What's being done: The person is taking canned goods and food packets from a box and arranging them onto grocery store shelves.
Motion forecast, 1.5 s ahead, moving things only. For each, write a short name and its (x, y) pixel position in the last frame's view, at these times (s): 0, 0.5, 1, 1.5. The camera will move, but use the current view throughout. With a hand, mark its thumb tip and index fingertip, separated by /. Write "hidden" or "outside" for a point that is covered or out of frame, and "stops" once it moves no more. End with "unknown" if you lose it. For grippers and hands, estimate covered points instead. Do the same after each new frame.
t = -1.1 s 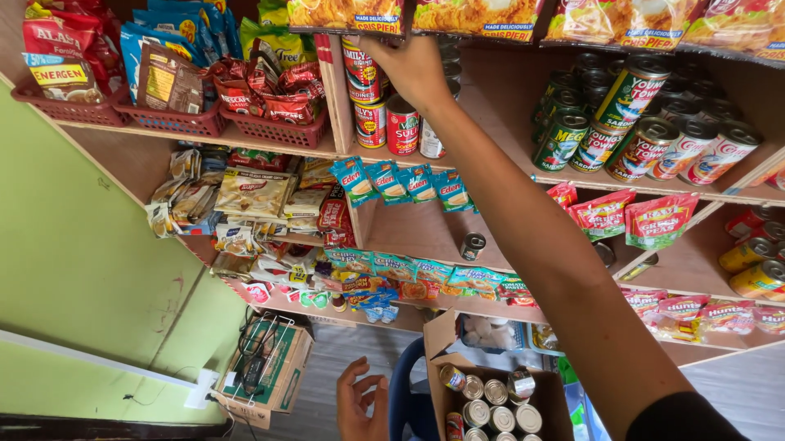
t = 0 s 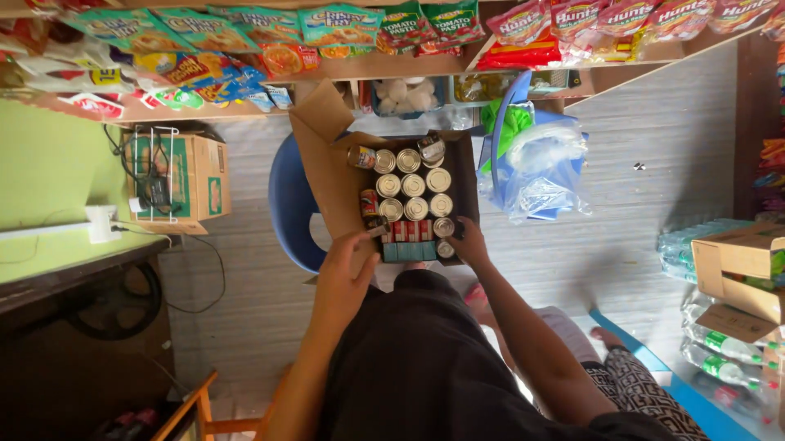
small can with pale label: hidden hidden (468, 204) (487, 243)
left hand: (377, 255)/(365, 234) (373, 288)/(358, 270) (426, 262)/(411, 243) (503, 270)/(485, 214)
right hand: (444, 235)/(458, 213) (431, 215)/(435, 184) (485, 187)/(465, 195) (509, 206)/(474, 209)

